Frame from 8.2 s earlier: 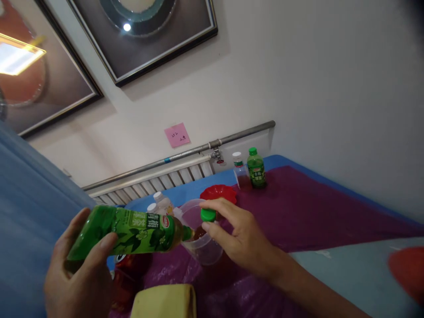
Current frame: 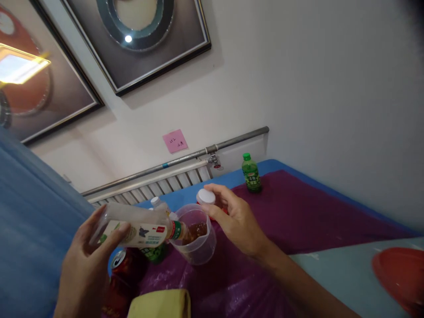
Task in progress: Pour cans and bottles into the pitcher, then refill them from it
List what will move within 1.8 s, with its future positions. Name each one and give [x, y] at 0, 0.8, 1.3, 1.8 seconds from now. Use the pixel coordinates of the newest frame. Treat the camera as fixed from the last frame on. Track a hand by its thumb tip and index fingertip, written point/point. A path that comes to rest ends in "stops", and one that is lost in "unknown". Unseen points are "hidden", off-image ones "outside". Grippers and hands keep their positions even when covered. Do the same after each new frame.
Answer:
clear bottle with white and green label: [136, 228] [135, 245] hidden hidden
white bottle cap: [206, 197] [198, 205] [180, 218] [165, 247]
left hand: [125, 216]/[106, 205] [126, 260]/[119, 241] unknown
right hand: [204, 203]/[202, 188] [198, 210]/[197, 200] [183, 229]/[178, 214] [173, 261]/[162, 242]

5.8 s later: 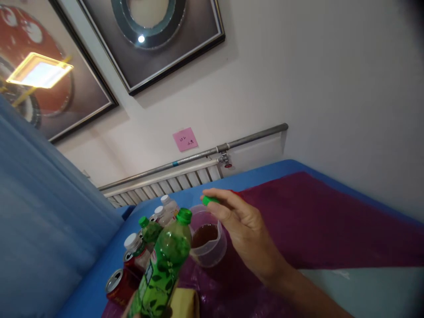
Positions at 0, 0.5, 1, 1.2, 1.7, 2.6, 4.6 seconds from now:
green tea bottle: hidden hidden [146, 231] [151, 226] [152, 224] [143, 224] [169, 313]
green bottle cap: [210, 201] [218, 197] [218, 200] [217, 201] [212, 206] [205, 209] [127, 288]
right hand: [207, 204]/[200, 196] [217, 198]/[208, 191] [214, 202]/[206, 194] [212, 204]/[204, 194] [208, 209]/[201, 199] [204, 212]/[198, 204] [171, 295]/[161, 280]

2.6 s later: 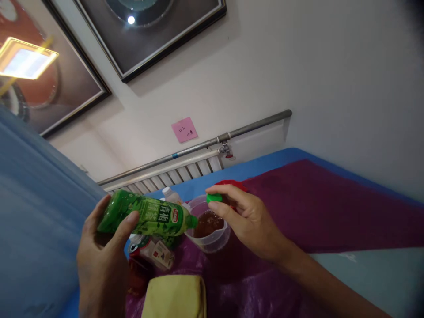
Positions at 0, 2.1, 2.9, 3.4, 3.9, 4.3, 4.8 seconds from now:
green tea bottle: [147, 216] [184, 300] [173, 242] stops
green bottle cap: [214, 198] [111, 295] [155, 220] [157, 221] stops
left hand: [134, 206]/[111, 196] outside/[177, 280] [183, 253]/[170, 243] unknown
right hand: [211, 202]/[205, 193] [181, 287]/[170, 273] [185, 281]/[169, 251] [194, 282]/[180, 256] [320, 301]/[302, 272] [323, 308]/[310, 269] outside/[326, 288]

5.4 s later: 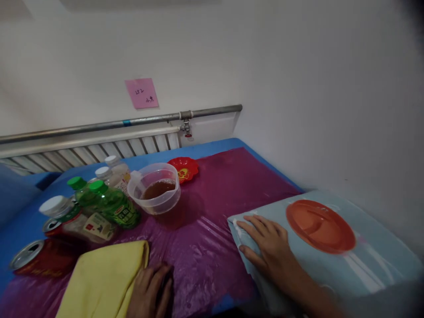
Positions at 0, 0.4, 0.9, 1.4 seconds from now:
left hand: [165, 285]/[167, 268] [116, 266]/[114, 259] unknown
right hand: [244, 243]/[237, 224] [242, 227]/[242, 212] [243, 227]/[242, 213] unknown

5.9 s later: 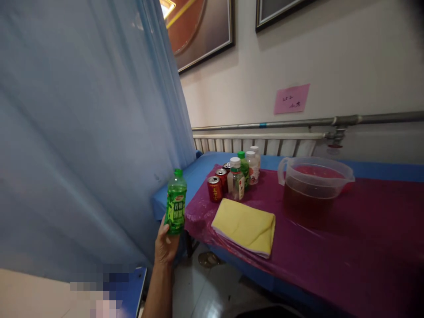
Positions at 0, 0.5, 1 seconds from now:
green tea bottle: [176, 205] [202, 228] [215, 230]
green bottle cap: [178, 172] [226, 206] [239, 210]
left hand: [168, 220]/[170, 211] [185, 231]/[189, 227] [209, 235]/[202, 222]

